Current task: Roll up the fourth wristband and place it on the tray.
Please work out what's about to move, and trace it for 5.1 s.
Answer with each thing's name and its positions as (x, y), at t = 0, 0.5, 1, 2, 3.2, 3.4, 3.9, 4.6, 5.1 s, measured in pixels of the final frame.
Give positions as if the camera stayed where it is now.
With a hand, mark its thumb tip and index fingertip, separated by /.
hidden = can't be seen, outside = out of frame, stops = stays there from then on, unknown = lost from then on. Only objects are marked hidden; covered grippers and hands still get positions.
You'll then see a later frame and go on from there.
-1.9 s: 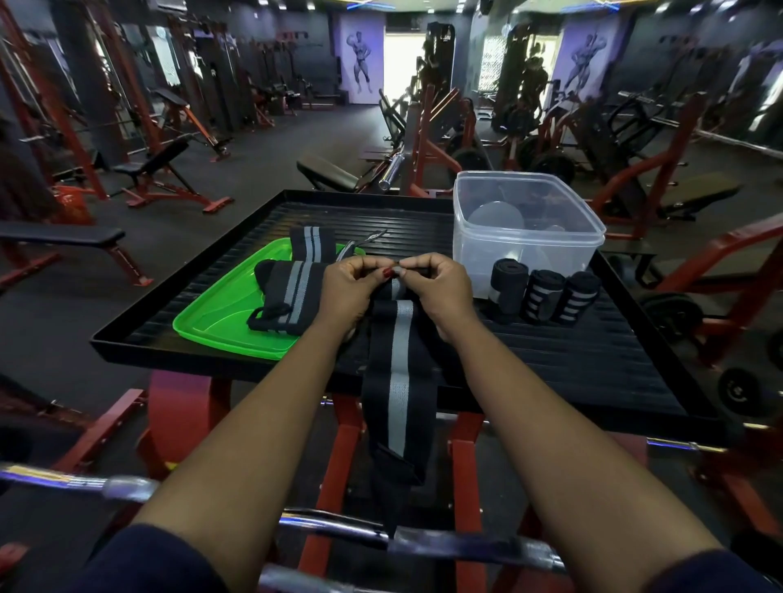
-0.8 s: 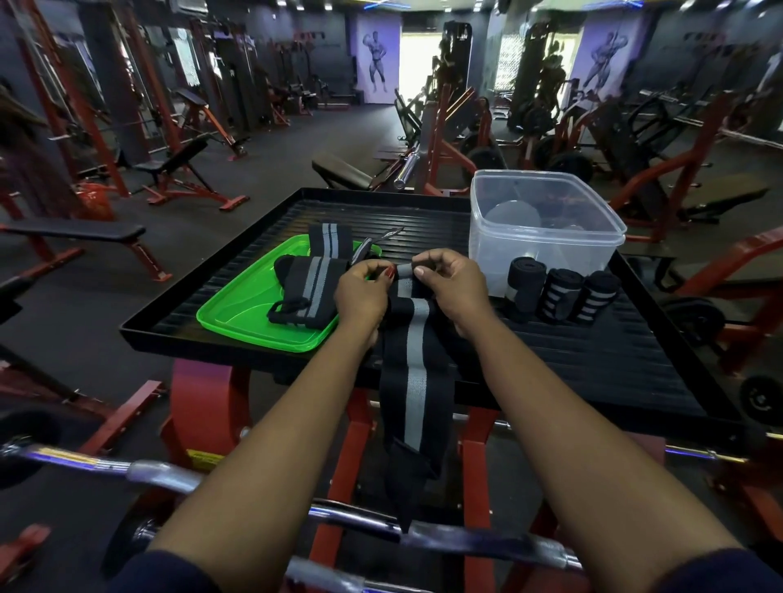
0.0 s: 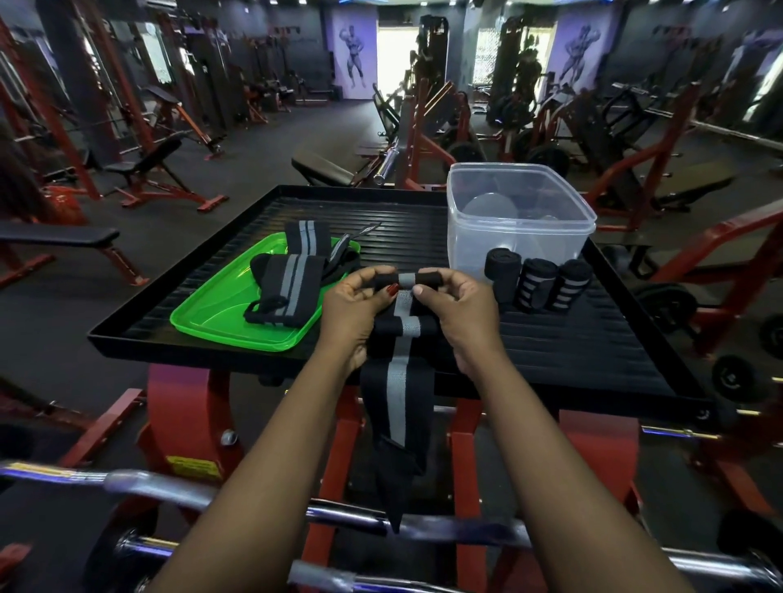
left hand: (395, 295)/(394, 273) (391, 285)/(390, 275) (391, 285)/(394, 271) (397, 289)/(393, 273) (388, 287)/(391, 267) (383, 279)/(400, 268) (381, 277)/(398, 271) (386, 284)/(392, 276) (390, 290)/(392, 273)
right hand: (413, 290)/(419, 274) (423, 274)/(412, 267) (432, 278)/(418, 275) (419, 279)/(418, 260) (423, 273)/(418, 257) (435, 276)/(430, 255) (430, 274)/(431, 251) (415, 280)/(408, 271) (418, 276)/(410, 266)

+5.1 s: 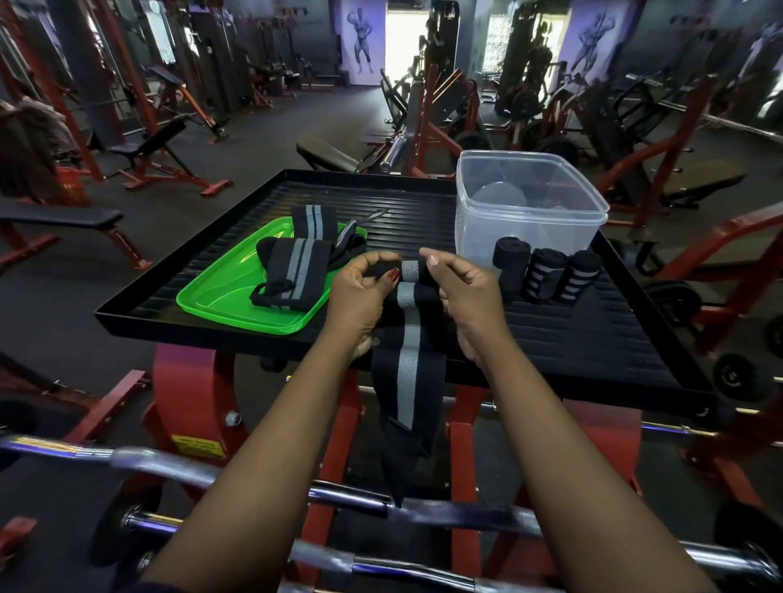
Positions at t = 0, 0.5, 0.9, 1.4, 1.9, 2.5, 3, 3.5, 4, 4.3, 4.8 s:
black wristband with one grey stripe: (410, 342) (408, 341) (407, 343) (408, 347) (414, 345) (413, 343) (419, 340) (409, 347) (412, 331) (425, 334) (404, 334)
right hand: (427, 263)/(419, 253) (421, 273)/(429, 240) (422, 275)/(425, 257) (419, 272)/(418, 267) (415, 278)/(414, 268) (423, 270)/(420, 265) (425, 269)/(413, 273) (418, 270)/(423, 276) (418, 276)/(410, 265) (435, 275)/(426, 254) (429, 269)/(422, 251)

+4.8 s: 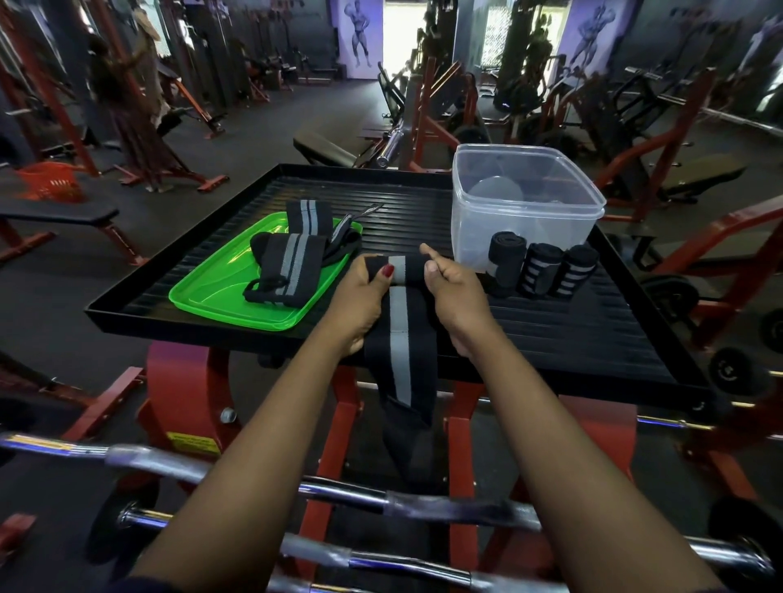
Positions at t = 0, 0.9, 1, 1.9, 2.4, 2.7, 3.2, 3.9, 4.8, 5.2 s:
black wristband with one grey stripe: (400, 330) (400, 335) (402, 334) (403, 326) (408, 327) (404, 327) (401, 324) (400, 325) (406, 314) (410, 312)
left hand: (392, 265)/(396, 263) (394, 270)/(398, 268) (394, 272)/(398, 268) (390, 265)/(394, 257) (389, 258)/(402, 253) (401, 267)/(402, 258) (397, 283)/(396, 261) (390, 275)/(395, 265) (406, 274)/(402, 257) (399, 281)/(394, 259)
right hand: (425, 264)/(418, 246) (416, 264)/(406, 265) (414, 270)/(407, 266) (403, 276)/(404, 256) (420, 273)/(416, 257) (413, 277)/(414, 259) (406, 276)/(411, 259) (407, 266)/(408, 265) (414, 278)/(421, 262) (412, 272)/(416, 257)

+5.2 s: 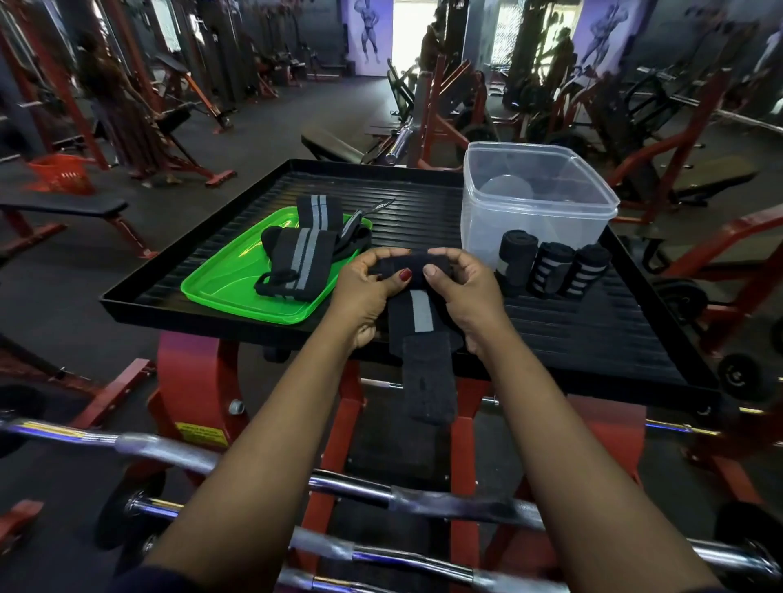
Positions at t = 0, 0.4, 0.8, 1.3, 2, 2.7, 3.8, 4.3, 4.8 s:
black wristband with one grey stripe: (420, 308) (429, 302) (414, 302) (408, 309) (418, 300) (423, 292) (417, 281) stops
left hand: (410, 277)/(405, 256) (396, 255)/(411, 242) (397, 235)/(415, 266) (426, 258)/(395, 267) (407, 271)/(403, 254) (416, 274)/(411, 254) (417, 269)/(412, 253) (410, 280)/(402, 257) (400, 291)/(404, 264)
right hand: (423, 269)/(427, 253) (440, 273)/(438, 247) (423, 272)/(431, 247) (410, 285)/(433, 242) (428, 277)/(422, 259) (433, 275)/(436, 258) (426, 262)/(432, 252) (419, 273)/(424, 258) (404, 292)/(403, 261)

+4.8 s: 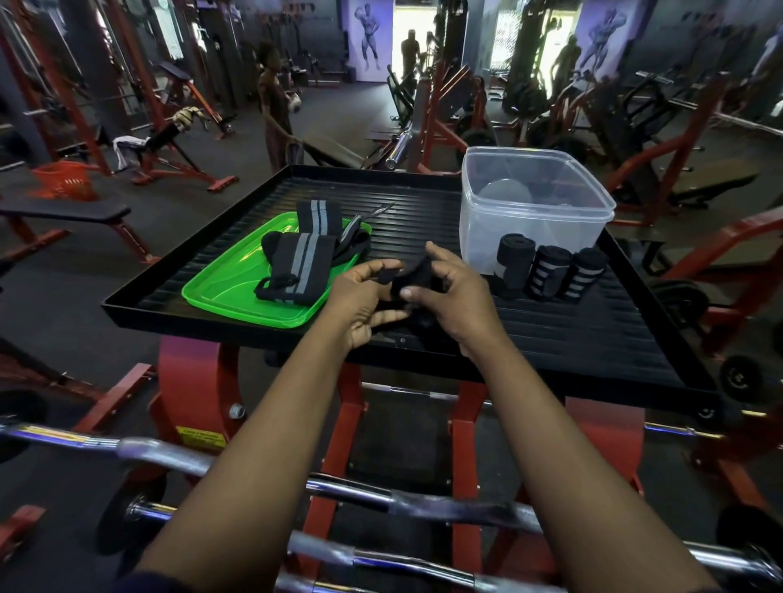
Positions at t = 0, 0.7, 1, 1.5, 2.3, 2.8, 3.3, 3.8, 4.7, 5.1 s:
black wristband with one grey stripe: (415, 285) (426, 289) (423, 289) (416, 289) (451, 275) (471, 263) (486, 252) (486, 251) (479, 261) (479, 261)
left hand: (399, 295)/(403, 268) (421, 301)/(409, 282) (423, 306)/(404, 256) (415, 269)/(418, 265) (437, 303)/(441, 272) (469, 287)/(469, 266) (499, 278)/(484, 254) (499, 275)/(480, 259) (425, 258)/(431, 241) (314, 249)/(319, 235)
right hand: (402, 296)/(402, 265) (416, 277)/(417, 277) (421, 270)/(419, 272) (416, 272)/(427, 274) (431, 266)/(448, 241) (467, 273)/(494, 262) (497, 303)/(488, 285) (496, 305)/(491, 283) (467, 278)/(475, 268) (340, 266)/(340, 255)

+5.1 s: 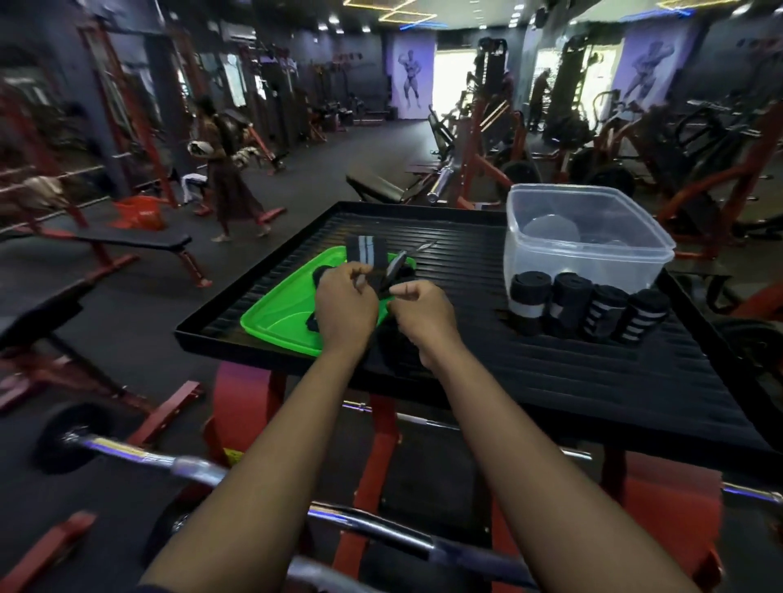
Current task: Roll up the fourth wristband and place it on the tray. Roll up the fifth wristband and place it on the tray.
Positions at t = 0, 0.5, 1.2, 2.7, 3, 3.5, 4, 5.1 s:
black wristband with two grey stripes: (321, 289) (356, 288) (413, 290) (434, 272) (426, 273) (422, 266) (442, 263) (463, 318)
left hand: (364, 284)/(369, 271) (349, 289)/(328, 280) (389, 259)/(407, 274) (416, 297)/(407, 256) (393, 307)/(392, 265) (390, 295)/(393, 259) (387, 275)/(398, 261) (441, 300)/(450, 312)
right hand: (389, 302)/(389, 291) (346, 297)/(376, 279) (429, 295)/(437, 250) (420, 324)/(412, 314) (440, 295)/(441, 285) (457, 276)/(455, 274) (408, 261)/(405, 286) (473, 301)/(487, 310)

